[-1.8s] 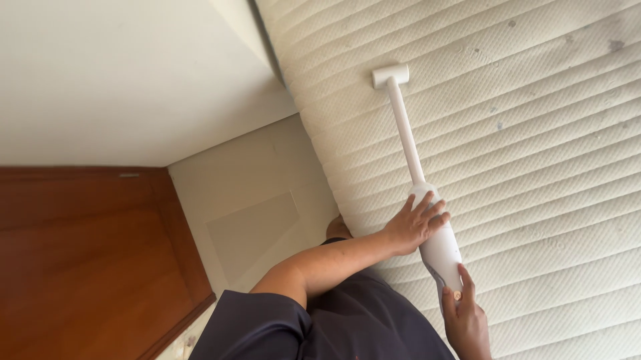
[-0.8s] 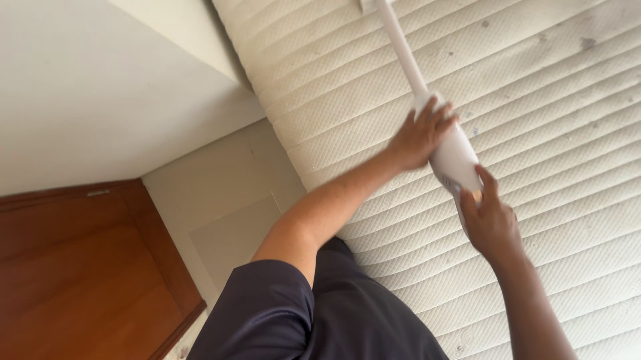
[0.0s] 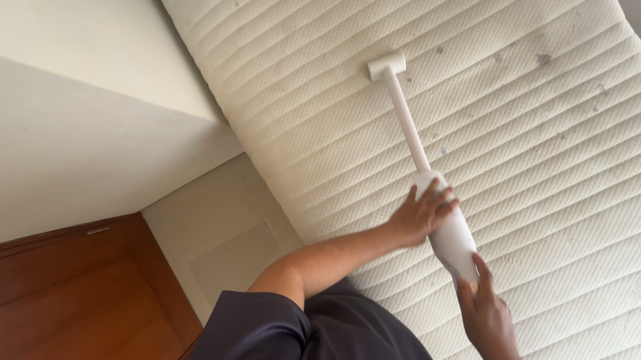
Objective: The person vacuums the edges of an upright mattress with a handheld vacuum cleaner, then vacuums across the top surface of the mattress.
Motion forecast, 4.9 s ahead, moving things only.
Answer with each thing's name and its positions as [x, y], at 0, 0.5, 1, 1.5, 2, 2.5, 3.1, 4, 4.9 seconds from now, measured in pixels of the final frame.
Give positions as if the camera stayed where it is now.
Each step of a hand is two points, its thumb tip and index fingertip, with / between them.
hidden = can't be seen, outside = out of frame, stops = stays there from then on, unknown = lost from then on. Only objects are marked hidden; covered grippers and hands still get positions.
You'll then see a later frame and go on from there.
white handheld vacuum cleaner: [431, 186] [427, 71] [456, 121] [483, 186] [471, 77] [488, 76] [496, 164] [546, 24] [543, 88]
left hand: [431, 219]/[461, 201] [432, 107]/[454, 78] [458, 154]/[487, 127] [490, 217]/[521, 196] [473, 108]/[502, 84] [488, 114]/[518, 83] [497, 198]/[530, 179] [521, 71]/[561, 37] [522, 127]/[569, 100]
right hand: [459, 282]/[475, 257] [459, 148]/[470, 134] [496, 205]/[510, 188] [517, 289]/[533, 270] [497, 162]/[507, 149] [516, 159]/[530, 145] [503, 263]/[516, 247] [548, 101]/[567, 90] [528, 172]/[543, 164]

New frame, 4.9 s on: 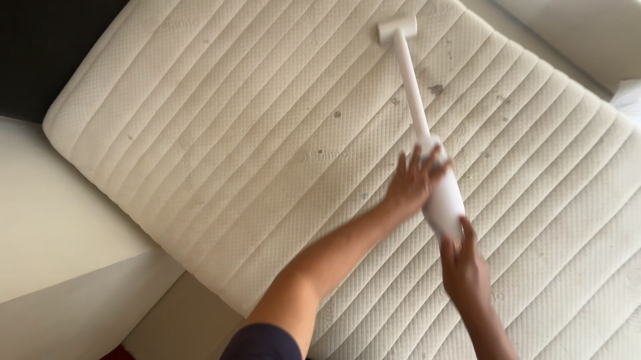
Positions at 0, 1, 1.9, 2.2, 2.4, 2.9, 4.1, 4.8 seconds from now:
white handheld vacuum cleaner: [429, 150] [340, 206] [389, 95] [351, 144] [308, 218] [300, 216] [241, 238] [258, 235]
left hand: [427, 191]/[456, 158] [330, 311]/[324, 291] [366, 154]/[352, 129] [321, 201]/[309, 177] [274, 274]/[264, 244] [260, 277]/[252, 251] [201, 298]/[195, 269] [222, 290]/[216, 259]
right hand: [448, 240]/[462, 223] [325, 301]/[346, 276] outside outside outside outside outside outside

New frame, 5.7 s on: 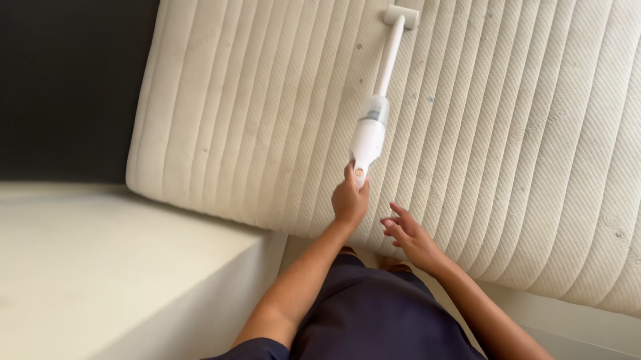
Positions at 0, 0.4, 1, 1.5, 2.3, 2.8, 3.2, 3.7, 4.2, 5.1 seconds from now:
white handheld vacuum cleaner: [377, 109] [436, 172] [438, 99] [442, 79] [517, 157] [430, 98] [477, 144] [552, 219] [446, 189] [558, 255]
left hand: [367, 177]/[351, 158] [461, 265]/[429, 233] [432, 250]/[419, 237] [456, 189]/[440, 175] [532, 187]/[547, 157] [449, 120]/[448, 95] [495, 168]/[498, 138] [588, 245]/[587, 215] [475, 204]/[465, 180] [603, 281]/[594, 252]
right hand: [391, 221]/[393, 204] [446, 258]/[449, 234] [466, 160]/[480, 141] [486, 131]/[499, 105] [606, 220]/[607, 188] [493, 148]/[500, 123] [554, 195]/[556, 164] outside [531, 227]/[525, 196] outside

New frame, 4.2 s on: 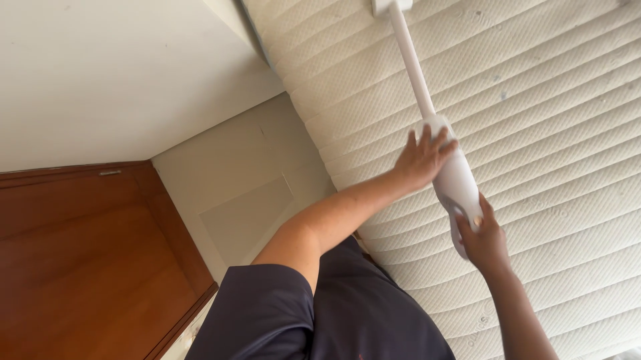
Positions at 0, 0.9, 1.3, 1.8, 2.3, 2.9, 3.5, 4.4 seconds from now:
white handheld vacuum cleaner: [436, 131] [447, 254] [409, 212] [370, 152] [394, 250] [349, 209] [427, 290] [434, 169]
left hand: [440, 165]/[457, 139] [453, 293]/[473, 270] [420, 245]/[432, 219] [383, 181]/[391, 155] [400, 279]/[414, 259] [355, 233]/[363, 207] [416, 319]/[452, 304] [427, 196]/[459, 173]
right hand: [457, 215]/[480, 196] [495, 354]/[517, 323] [446, 300]/[468, 272] [402, 236]/[427, 209] [442, 348]/[461, 313] [391, 293]/[402, 261] outside/[486, 359] [449, 252]/[472, 234]

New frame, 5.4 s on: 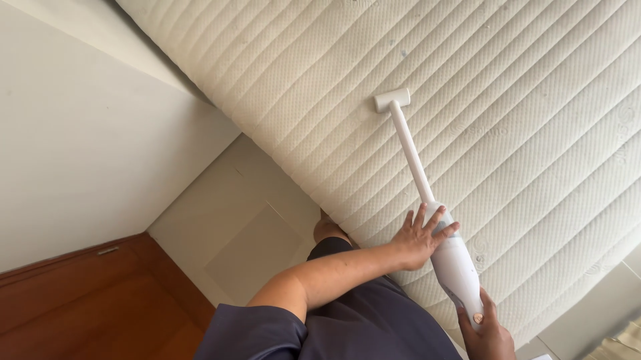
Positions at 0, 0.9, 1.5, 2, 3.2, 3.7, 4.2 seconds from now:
white handheld vacuum cleaner: [436, 217] [395, 82] [376, 174] [377, 50] outside outside [417, 131]
left hand: [424, 243]/[459, 223] [381, 111]/[418, 86] [357, 199]/[393, 182] [359, 83]/[392, 65] [340, 38]/[382, 28] [307, 69]/[345, 56] [344, 128]/[387, 122]
right hand: [460, 309]/[483, 288] [400, 153]/[426, 142] [362, 258]/[387, 253] [347, 104]/[373, 113] [394, 42]/[417, 54] [423, 44]/[443, 61] [368, 181]/[388, 192]

